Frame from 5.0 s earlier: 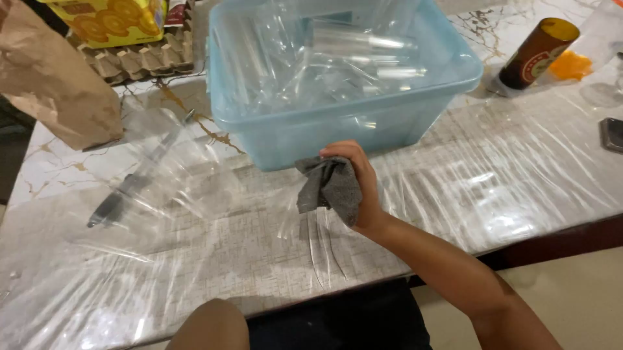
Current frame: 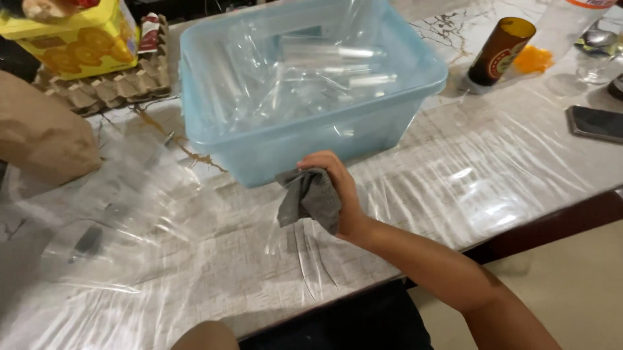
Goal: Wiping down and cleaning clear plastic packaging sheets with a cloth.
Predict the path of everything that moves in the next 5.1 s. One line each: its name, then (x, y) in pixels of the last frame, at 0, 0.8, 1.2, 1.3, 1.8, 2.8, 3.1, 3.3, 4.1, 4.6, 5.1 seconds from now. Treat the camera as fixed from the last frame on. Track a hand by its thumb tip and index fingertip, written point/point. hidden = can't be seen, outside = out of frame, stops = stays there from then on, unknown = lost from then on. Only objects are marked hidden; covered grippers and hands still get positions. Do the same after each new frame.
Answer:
gray cloth: (311, 197) (315, 197) (313, 193) (307, 193) (323, 195) (307, 215) (290, 228) (282, 232) (287, 224) (301, 210) (274, 236)
clear plastic sheet: (304, 238) (304, 238) (299, 240) (288, 224) (306, 220) (299, 226) (285, 227) (288, 221) (287, 221) (295, 222) (280, 221)
right hand: (296, 195)/(301, 166) (300, 189)/(307, 164) (299, 186)/(307, 159) (297, 185)/(304, 158) (306, 193)/(330, 157) (304, 272)/(292, 183) (276, 273)/(273, 186) (274, 292)/(259, 209) (273, 274)/(260, 208) (275, 239)/(288, 172) (263, 269)/(251, 217)

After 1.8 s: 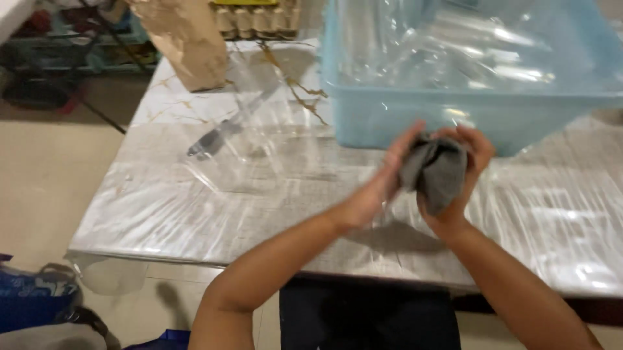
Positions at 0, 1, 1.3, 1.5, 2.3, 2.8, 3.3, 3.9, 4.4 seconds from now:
gray cloth: (436, 170) (420, 183) (393, 192) (381, 194) (387, 190) (408, 179) (370, 197) (402, 177) (423, 174)
clear plastic sheet: (411, 190) (400, 193) (384, 192) (384, 189) (387, 186) (391, 192) (382, 184) (392, 191) (396, 195)
left hand: (393, 154)/(417, 125) (400, 161)/(424, 146) (379, 144)/(416, 143) (378, 136)/(417, 124) (375, 145)/(421, 154) (390, 154)/(416, 157) (371, 130)/(414, 119) (376, 146)/(405, 144) (392, 150)/(427, 149)
right hand: (417, 165)/(460, 134) (397, 235)/(414, 149) (366, 228)/(390, 148) (355, 246)/(369, 166) (357, 231)/(368, 166) (371, 199)/(411, 138) (347, 224)/(358, 171) (377, 202)/(395, 145) (387, 188)/(440, 127)

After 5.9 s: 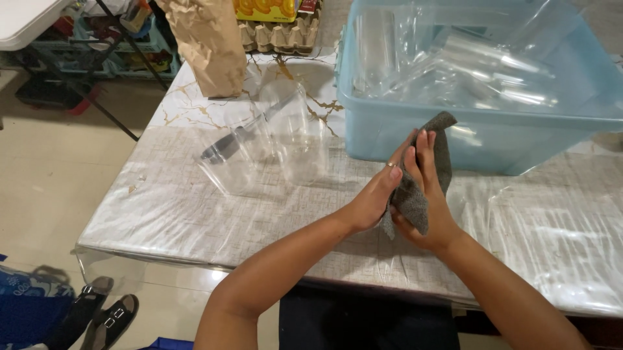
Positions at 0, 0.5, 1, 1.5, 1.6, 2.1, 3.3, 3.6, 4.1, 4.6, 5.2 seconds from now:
gray cloth: (421, 187) (421, 186) (420, 187) (415, 190) (415, 190) (425, 189) (394, 209) (386, 215) (438, 181) (398, 213) (414, 166)
clear plastic sheet: (401, 192) (401, 191) (401, 195) (399, 193) (399, 193) (406, 197) (400, 187) (399, 192) (417, 193) (401, 190) (398, 178)
left hand: (397, 165)/(416, 136) (402, 168)/(415, 146) (402, 167)/(416, 151) (401, 165)/(415, 147) (403, 169)/(420, 151) (415, 184)/(427, 147) (395, 169)/(413, 135) (379, 166)/(412, 148) (434, 222)/(432, 156) (413, 182)/(418, 156) (404, 174)/(410, 141)
right hand: (388, 205)/(411, 149) (389, 204)/(410, 145) (390, 207)/(410, 145) (387, 215)/(408, 150) (388, 216)/(412, 150) (395, 218)/(422, 147) (372, 252)/(389, 173) (365, 263)/(381, 182) (399, 214)/(454, 144) (394, 267)/(385, 172) (396, 197)/(444, 128)

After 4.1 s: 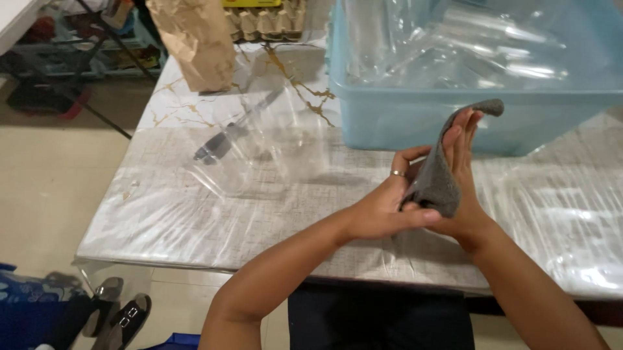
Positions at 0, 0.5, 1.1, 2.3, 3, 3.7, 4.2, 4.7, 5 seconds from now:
gray cloth: (438, 173) (397, 208) (414, 157) (418, 167) (438, 197) (419, 181) (414, 157) (450, 148) (390, 180)
clear plastic sheet: (417, 187) (400, 184) (397, 171) (412, 155) (456, 169) (437, 166) (439, 168) (449, 176) (430, 176)
left hand: (435, 217)/(432, 146) (412, 176)/(416, 147) (403, 166)/(408, 131) (395, 158)/(397, 124) (412, 224)/(431, 145) (389, 130)/(422, 137) (393, 148)/(418, 143) (389, 139)/(437, 132) (379, 139)/(417, 129)
right hand: (399, 208)/(455, 134) (394, 264)/(383, 165) (396, 190)/(443, 117) (434, 149)/(470, 119) (409, 207)/(453, 130) (413, 171)/(443, 152) (411, 187)/(399, 168) (424, 167)/(458, 126) (379, 217)/(388, 156)

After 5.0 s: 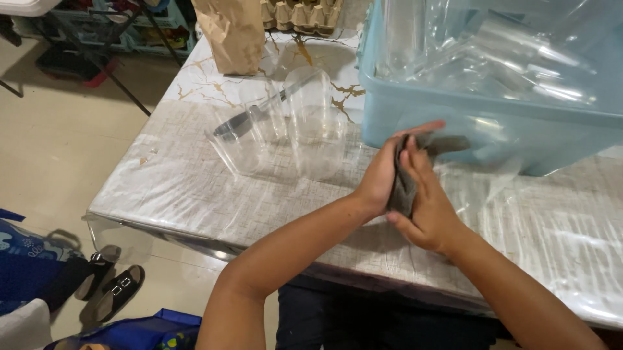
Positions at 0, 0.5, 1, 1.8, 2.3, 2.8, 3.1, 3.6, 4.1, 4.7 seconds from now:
gray cloth: (407, 175) (461, 149) (413, 180) (413, 174) (407, 188) (425, 169) (460, 145) (416, 163) (425, 158) (459, 143)
clear plastic sheet: (448, 175) (462, 176) (438, 198) (436, 213) (436, 216) (443, 214) (440, 208) (425, 215) (438, 213) (447, 209)
left hand: (401, 133)/(440, 128) (431, 153)/(454, 123) (409, 139)/(435, 119) (409, 141)/(427, 130) (400, 137)/(432, 120) (405, 146)/(428, 134) (415, 154)/(438, 142) (401, 136)/(430, 136) (406, 136)/(435, 118) (414, 143)/(440, 131)
right hand: (391, 210)/(408, 151) (427, 176)/(472, 127) (408, 216)/(419, 148) (411, 212)/(426, 146) (400, 222)/(412, 152) (404, 198)/(425, 135) (422, 177)/(454, 118) (394, 202)/(413, 140) (399, 193)/(414, 138) (422, 171)/(451, 115)

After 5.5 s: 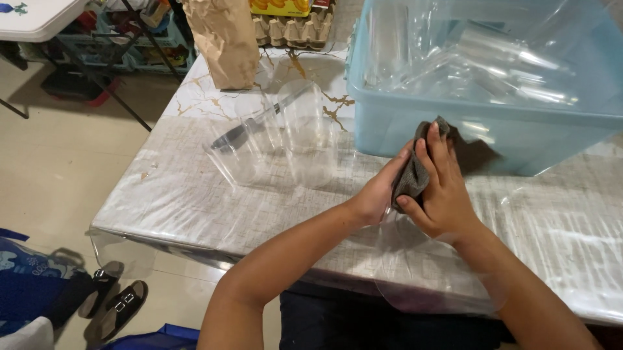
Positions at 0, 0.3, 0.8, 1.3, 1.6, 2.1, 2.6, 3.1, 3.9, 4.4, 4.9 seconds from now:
gray cloth: (428, 163) (432, 165) (447, 149) (472, 162) (482, 164) (482, 159) (439, 180) (503, 158) (498, 155) (419, 178) (419, 180)
clear plastic sheet: (433, 222) (432, 225) (437, 227) (452, 218) (449, 215) (441, 207) (433, 207) (441, 183) (409, 189) (404, 198) (406, 198)
left hand: (404, 150)/(426, 135) (399, 148)/(425, 138) (408, 158)/(439, 138) (437, 188)/(448, 141) (436, 186)/(450, 155) (413, 155)/(420, 146) (416, 160)/(413, 145) (383, 125)/(387, 120) (390, 132)/(404, 134) (409, 152)/(408, 134) (412, 162)/(423, 150)
right hand: (398, 196)/(420, 141) (398, 198)/(419, 141) (421, 174)/(460, 120) (459, 151)/(483, 140) (474, 149)/(488, 152) (523, 138)/(491, 134) (464, 161)/(426, 128) (557, 167)/(516, 140) (566, 148)/(517, 122) (422, 200)/(423, 138) (421, 206)/(414, 150)

